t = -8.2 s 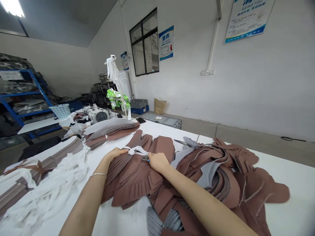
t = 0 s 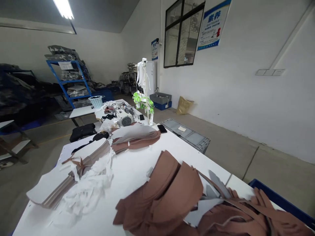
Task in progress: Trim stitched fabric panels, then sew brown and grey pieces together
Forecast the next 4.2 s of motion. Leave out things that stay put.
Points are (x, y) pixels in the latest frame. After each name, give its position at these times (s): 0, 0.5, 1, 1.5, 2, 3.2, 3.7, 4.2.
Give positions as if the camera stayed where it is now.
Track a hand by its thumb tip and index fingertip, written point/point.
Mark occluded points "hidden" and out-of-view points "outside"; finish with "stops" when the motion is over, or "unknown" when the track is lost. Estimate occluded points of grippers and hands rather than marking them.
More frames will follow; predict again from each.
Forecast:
stack of curved brown fabric pieces: (135, 136) (135, 136) (137, 139) (139, 140) (138, 140) (133, 165) (152, 167) (160, 199)

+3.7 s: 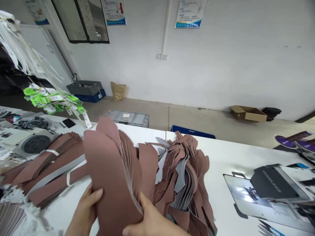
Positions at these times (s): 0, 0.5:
stack of curved brown fabric pieces: (114, 178) (134, 194)
left hand: (104, 187)/(105, 176) (114, 167)/(112, 167)
right hand: (126, 234)/(128, 196) (141, 196)/(142, 188)

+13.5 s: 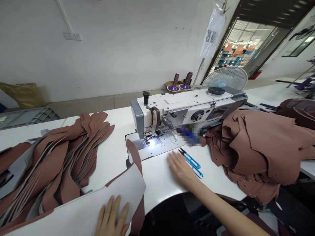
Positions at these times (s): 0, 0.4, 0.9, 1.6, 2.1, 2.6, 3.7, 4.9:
long brown fabric strip: (136, 161) (138, 189) (138, 190) (147, 179) (148, 178) (149, 178) (148, 181) (150, 181)
grey-backed brown fabric panel: (96, 208) (96, 208) (110, 183) (127, 175) (131, 177) (131, 177) (132, 181) (134, 180)
left hand: (117, 220)/(129, 206) (108, 188)/(117, 176) (136, 161)/(142, 153) (141, 156)/(144, 148) (142, 154)/(146, 146) (144, 153)/(147, 145) (145, 153)/(148, 151) (148, 150)/(150, 146)
right hand: (172, 166)/(168, 158) (138, 165)/(132, 162) (140, 176)/(137, 170) (148, 166)/(144, 160) (148, 164)/(145, 158) stops

